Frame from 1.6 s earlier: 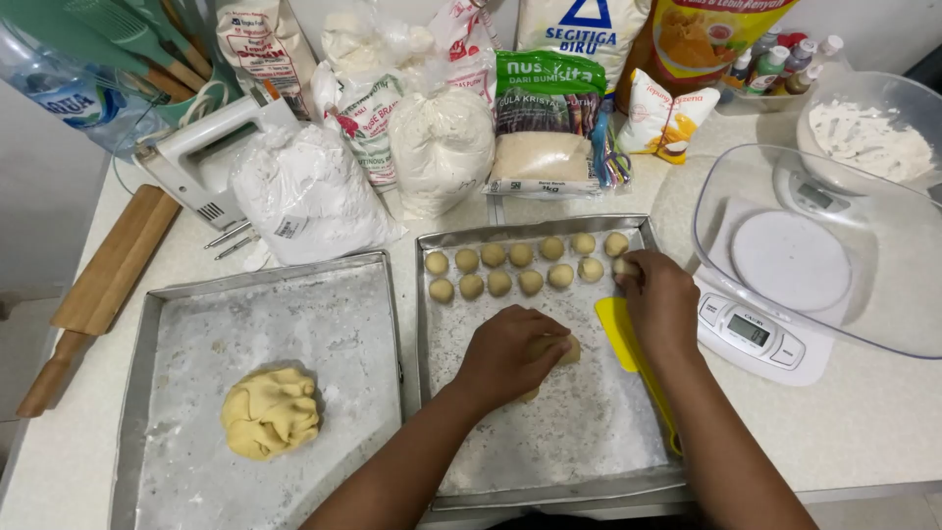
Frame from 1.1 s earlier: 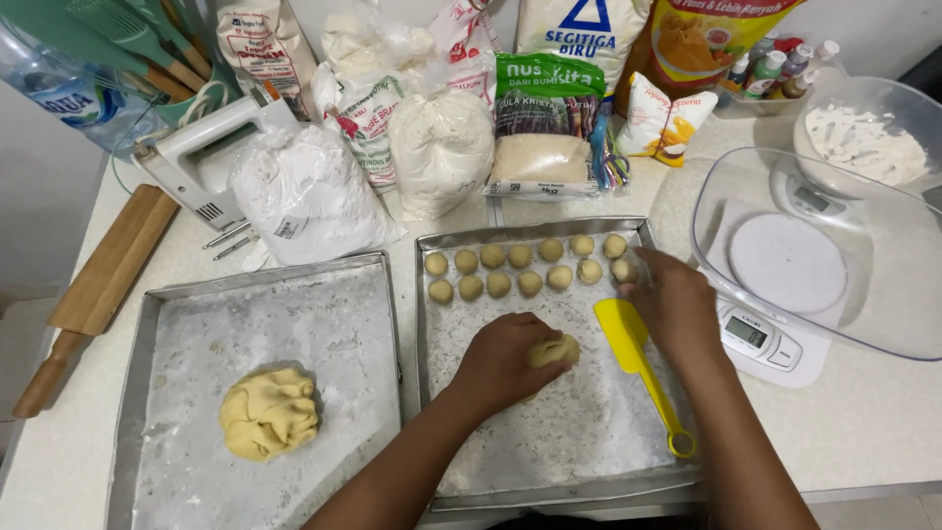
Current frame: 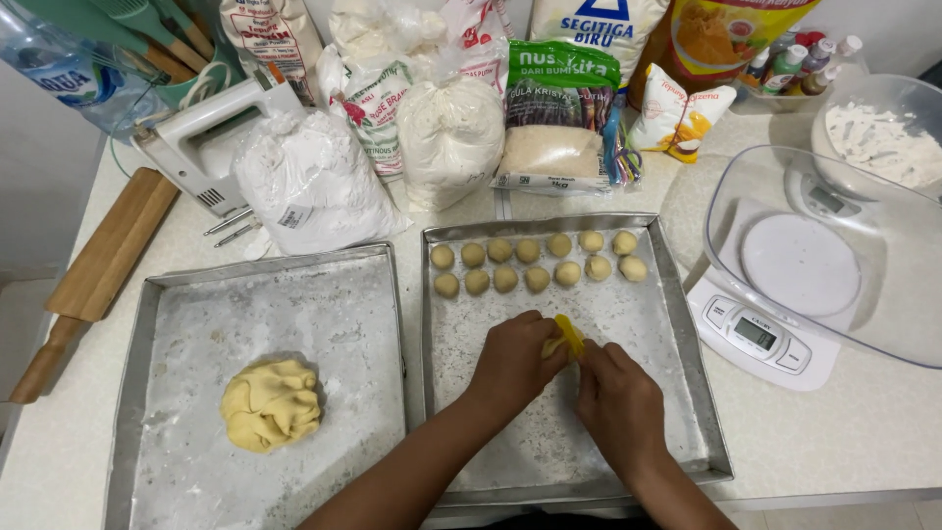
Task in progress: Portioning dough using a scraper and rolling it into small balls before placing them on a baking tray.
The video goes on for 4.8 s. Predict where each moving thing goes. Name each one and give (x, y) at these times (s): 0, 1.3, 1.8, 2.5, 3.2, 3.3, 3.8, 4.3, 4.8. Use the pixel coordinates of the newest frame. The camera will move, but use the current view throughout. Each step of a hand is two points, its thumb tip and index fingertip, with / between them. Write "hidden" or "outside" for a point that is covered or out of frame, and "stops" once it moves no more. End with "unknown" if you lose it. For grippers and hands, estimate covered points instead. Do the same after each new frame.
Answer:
yellow plastic spatula: (573, 343) (615, 357) (645, 400) (645, 400) (645, 400) (645, 400) (645, 400) (643, 382) (637, 359)
small irregular dough piece: hidden hidden (591, 361) (842, 262) (812, 256) stops
left hand: (566, 349)/(555, 349) (564, 354)/(554, 341) (563, 352)/(553, 343) (566, 356)/(555, 350) (579, 379)/(565, 326) (574, 372)/(569, 324) (567, 345)/(564, 339) (568, 361)/(567, 343) (560, 340)/(559, 338)
right hand: (589, 361)/(580, 350) (599, 364)/(578, 313) (582, 377)/(593, 359) (831, 265)/(843, 248) (615, 315)/(604, 300) (603, 310)/(590, 301) (612, 305)/(605, 294) (627, 354)/(650, 318) (626, 351)/(630, 314)

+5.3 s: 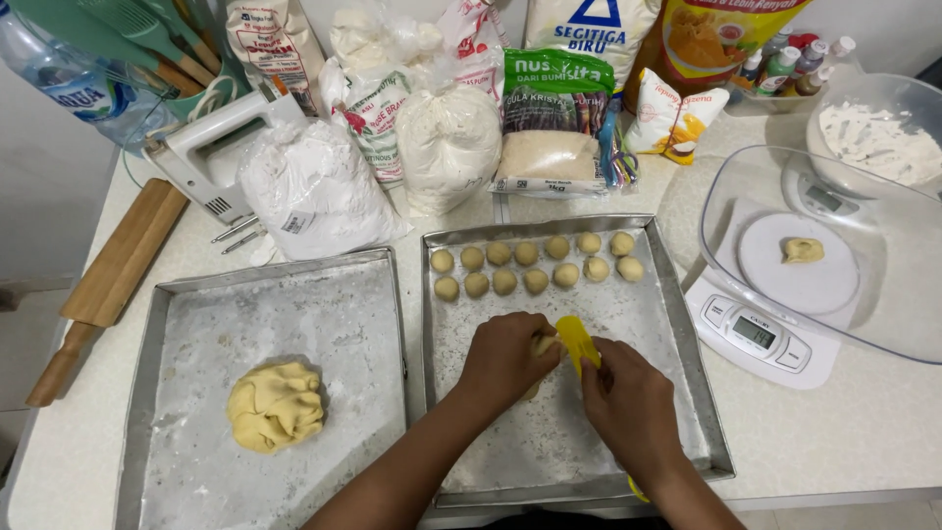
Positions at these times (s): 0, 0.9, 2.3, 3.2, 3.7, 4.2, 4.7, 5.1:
yellow plastic spatula: (584, 353) (555, 320) (645, 395) stops
small irregular dough piece: (801, 250) (801, 250) (803, 251) (804, 250) (804, 250) (804, 250) (796, 247) (782, 219)
left hand: (558, 350)/(552, 344) (557, 359)/(548, 355) (545, 344)/(545, 339) (558, 360)/(546, 336) (551, 347)/(541, 338) (548, 339)/(553, 330) (553, 347)/(551, 339) (546, 330)/(541, 320)
right hand: (587, 365)/(579, 353) (561, 343)/(556, 325) (812, 239)/(808, 225) (576, 297)/(569, 291) (583, 295)/(573, 288) (607, 276)/(604, 269) (791, 242)/(804, 248) (749, 219)/(765, 197)

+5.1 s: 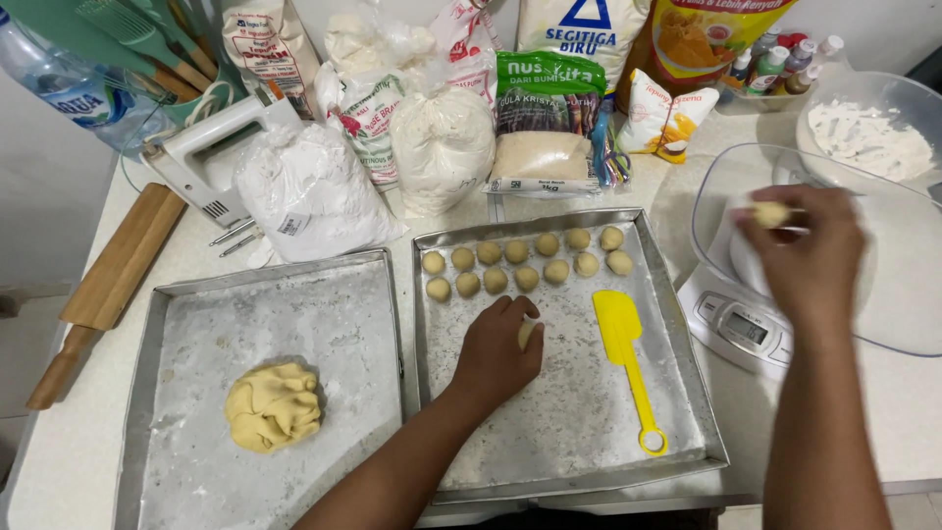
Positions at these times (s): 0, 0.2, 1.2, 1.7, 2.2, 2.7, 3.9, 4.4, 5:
yellow plastic spatula: (627, 358) (627, 358) (627, 358) (627, 358) (627, 358) (627, 358) (621, 354) (587, 336) (576, 319)
elongated lump of dough: (525, 334) (515, 332) hidden hidden hidden hidden (518, 352) (485, 358) (481, 360)
small irregular dough piece: (770, 215) (593, 312) (568, 311) (566, 306) (573, 309) hidden hidden hidden hidden
left hand: (541, 329)/(535, 318) (523, 322)/(528, 314) (530, 311)/(549, 290) (533, 312)/(553, 284) (533, 312)/(551, 279) (545, 319)/(551, 274) (565, 343)/(557, 341) (542, 342)/(548, 359) (570, 343)/(567, 337)
right hand: (738, 215)/(754, 194) (578, 319)/(567, 297) (557, 328)/(547, 290) (583, 296)/(552, 297) (583, 301)/(563, 294) (556, 310)/(545, 311) (611, 340)/(635, 308) (594, 349)/(588, 332) (579, 327)/(582, 307)

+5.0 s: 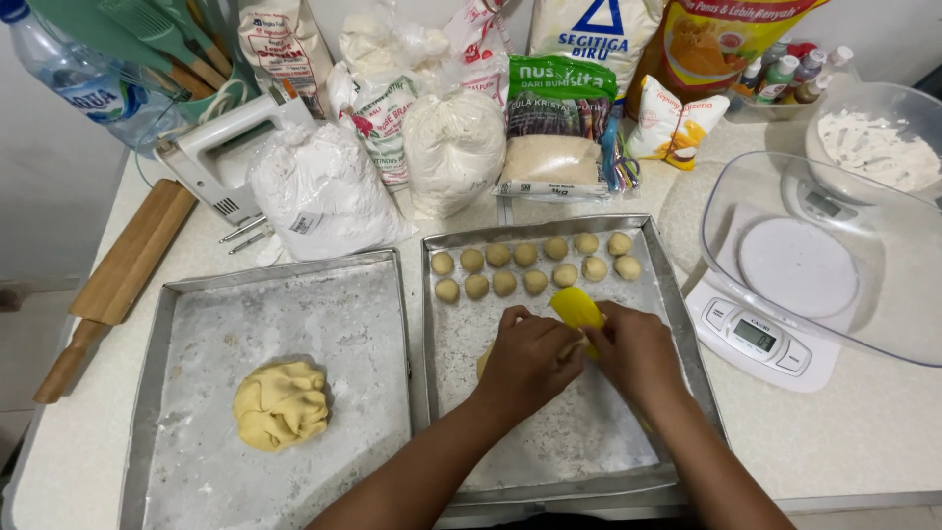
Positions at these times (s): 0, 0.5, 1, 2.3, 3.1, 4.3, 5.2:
yellow plastic spatula: (586, 324) (603, 350) stops
elongated lump of dough: (490, 362) (485, 361) hidden (536, 345) (529, 366) stops
small dough portion: hidden (699, 275) hidden (813, 266) (712, 214) (562, 276) (551, 306)
left hand: (579, 347)/(576, 342) (597, 354)/(592, 304) (551, 322)/(545, 302) (545, 335)/(546, 320) (543, 321)/(547, 302) (521, 288)/(530, 294) (543, 304)/(543, 293)
right hand: (587, 332)/(591, 312) (725, 275)/(725, 245) (748, 231)/(744, 225) (621, 279)/(615, 273) (695, 222)/(705, 197) (550, 286)/(549, 259) (557, 289)/(549, 284)

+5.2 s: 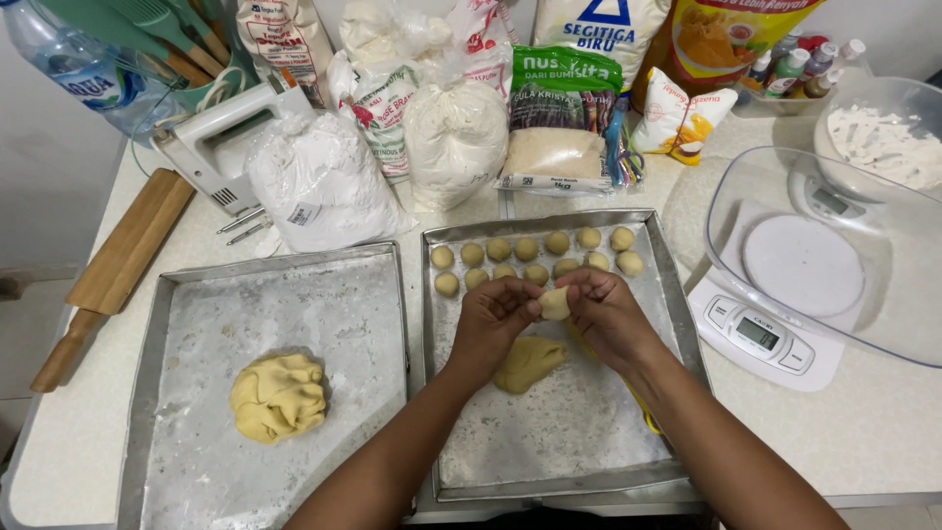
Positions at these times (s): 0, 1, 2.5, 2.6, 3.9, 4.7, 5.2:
small dough portion: (553, 303) (553, 281) (539, 299) (536, 296) (536, 296) (539, 303) (535, 304)
left hand: (546, 301)/(546, 290) (549, 295)/(542, 268) (537, 292)/(537, 283) (531, 287)/(534, 279) (534, 294)/(529, 283) (531, 292)/(515, 264) (522, 297)/(510, 255)
right hand: (560, 286)/(552, 280) (553, 284)/(546, 267) (535, 307)/(538, 282) (533, 307)/(537, 280) (546, 302)/(543, 276) (542, 307)/(533, 289) (540, 308)/(528, 292)

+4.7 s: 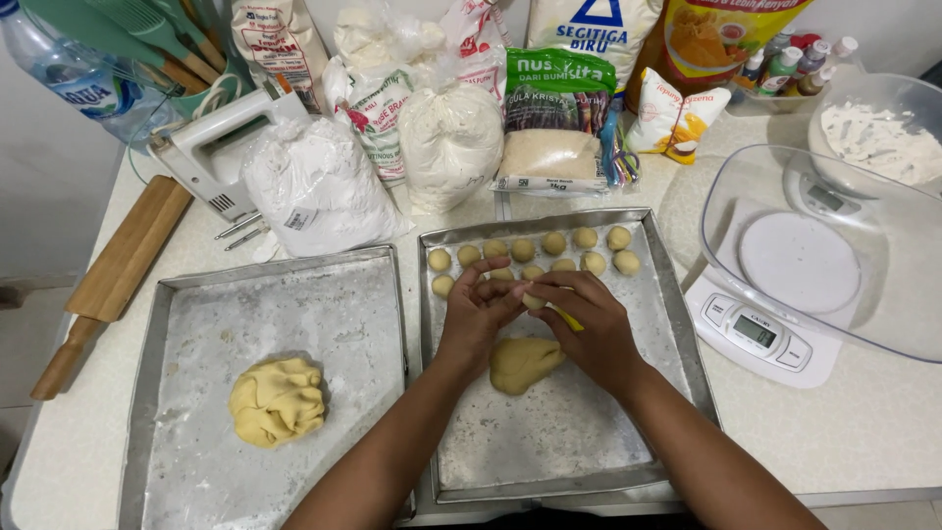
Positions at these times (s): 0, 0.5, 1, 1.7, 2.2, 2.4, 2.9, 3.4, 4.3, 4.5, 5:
yellow plastic spatula: (571, 321) (571, 321) (571, 321) (571, 321) (571, 321) (571, 321) (571, 321) (571, 321) (571, 321) (604, 349) (627, 347)
elongated lump of dough: (524, 364) (524, 364) hidden hidden (559, 363) (560, 363) (560, 362) (560, 362) (547, 362) (542, 364) (540, 319)
small dough portion: (533, 300) (529, 301) (483, 290) (446, 328) stops
left hand: (524, 290)/(509, 263) (516, 294)/(503, 254) (548, 341)/(543, 360) (555, 344)/(557, 345) (558, 345)/(562, 339) (562, 342)/(561, 337) (559, 341)/(559, 336) (560, 340)/(560, 335) (576, 380)/(555, 346) (543, 405)/(542, 347) (551, 330)/(546, 293)
right hand: (535, 305)/(526, 286) (533, 305)/(521, 289) (486, 307)/(480, 274) (467, 291)/(466, 275) (619, 277)/(620, 256) (624, 281)/(628, 260) (590, 278)/(587, 255) (571, 279)/(572, 258) (629, 297)/(627, 290) (604, 367)/(610, 335) (621, 365)/(621, 336)

